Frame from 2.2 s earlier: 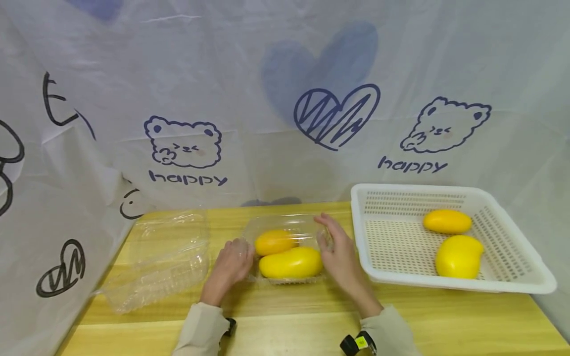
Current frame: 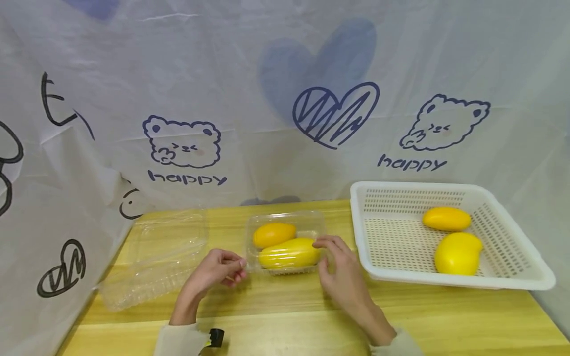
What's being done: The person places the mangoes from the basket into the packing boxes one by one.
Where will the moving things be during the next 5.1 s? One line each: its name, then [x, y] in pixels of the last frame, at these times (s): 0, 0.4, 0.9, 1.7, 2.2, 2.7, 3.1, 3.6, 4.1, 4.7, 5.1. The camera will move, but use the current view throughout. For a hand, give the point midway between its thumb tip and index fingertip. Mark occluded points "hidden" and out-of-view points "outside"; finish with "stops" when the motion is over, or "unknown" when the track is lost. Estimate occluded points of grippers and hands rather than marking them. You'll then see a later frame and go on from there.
clear plastic box with two mangoes: [285, 242] [286, 243] [288, 242] [287, 234] [284, 230] stops
left hand: [246, 259] [247, 260] [248, 259] [248, 251] [246, 247] [242, 246] [242, 246] [241, 244] [241, 244] [242, 243] [246, 245]
right hand: [313, 249] [284, 274] [259, 273] [252, 256] [248, 252] [244, 251] [246, 251] [266, 257] [297, 235] [319, 228] [317, 231]

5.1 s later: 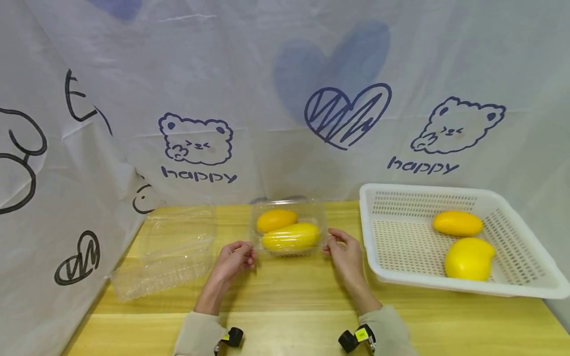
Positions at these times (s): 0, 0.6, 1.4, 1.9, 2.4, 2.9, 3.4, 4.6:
left hand: [253, 243] [278, 260] [307, 251] [312, 243] [313, 243] [314, 244] [316, 242] [242, 231]

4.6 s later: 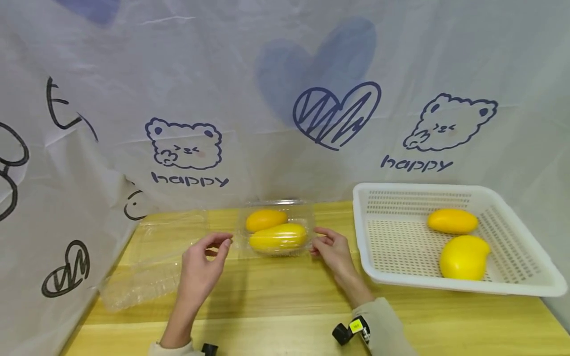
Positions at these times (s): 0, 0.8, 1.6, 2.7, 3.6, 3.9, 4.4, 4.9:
clear plastic box with two mangoes: [276, 228] [276, 228] [275, 227] [264, 227] [268, 225] [270, 224] stops
empty clear plastic clamshell box: [159, 263] [159, 263] [151, 273] [154, 275] [154, 287] [155, 290] [157, 300] [159, 304]
left hand: [233, 236] [103, 244] [116, 282] [112, 288] [108, 304] [109, 311] [105, 321] [104, 324]
right hand: [310, 233] [309, 231] [308, 228] [294, 241] [301, 236] [303, 227] stops

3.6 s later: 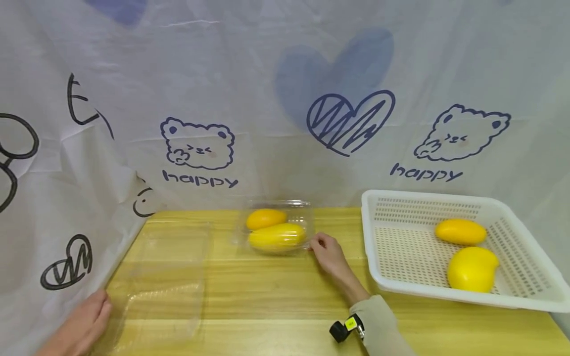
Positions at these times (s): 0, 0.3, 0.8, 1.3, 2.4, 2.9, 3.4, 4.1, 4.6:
clear plastic box with two mangoes: [275, 227] [277, 226] [278, 226] [278, 222] [244, 221] [225, 222] [208, 223] [194, 224] [188, 224]
empty clear plastic clamshell box: [164, 284] [165, 287] [166, 298] [167, 301] [173, 307] [180, 306] [191, 308] [200, 309] [205, 308]
left hand: [115, 299] [115, 306] [112, 316] [111, 319] [113, 327] [120, 328] [131, 329] [138, 331] [145, 330]
right hand: [308, 241] [310, 231] [313, 235] [313, 232] [275, 232] [254, 231] [241, 234] [227, 233] [218, 231]

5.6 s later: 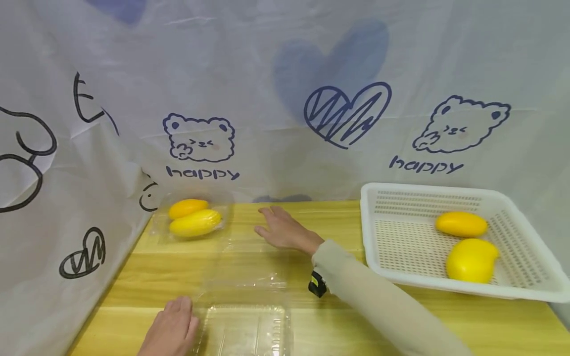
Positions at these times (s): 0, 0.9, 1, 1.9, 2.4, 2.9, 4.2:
empty clear plastic clamshell box: [247, 294] [279, 268] [282, 265] [290, 254] [290, 248] stops
left hand: [195, 309] [236, 274] [237, 271] [248, 260] [247, 253] stops
right hand: [256, 216] [296, 217] [302, 221] [382, 218] [407, 212] [432, 201] [447, 227]

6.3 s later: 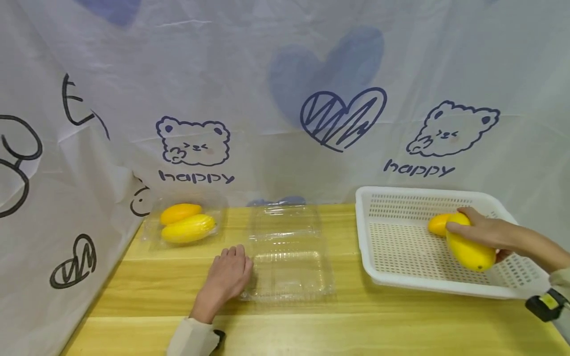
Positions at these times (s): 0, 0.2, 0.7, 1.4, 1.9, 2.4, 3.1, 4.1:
large yellow mango: [470, 243] [471, 240] [470, 232] [456, 224] [445, 217] [442, 218] [429, 214] [374, 226]
right hand: [444, 215] [444, 212] [450, 202] [443, 196] [436, 190] [434, 192] [417, 199] [366, 214]

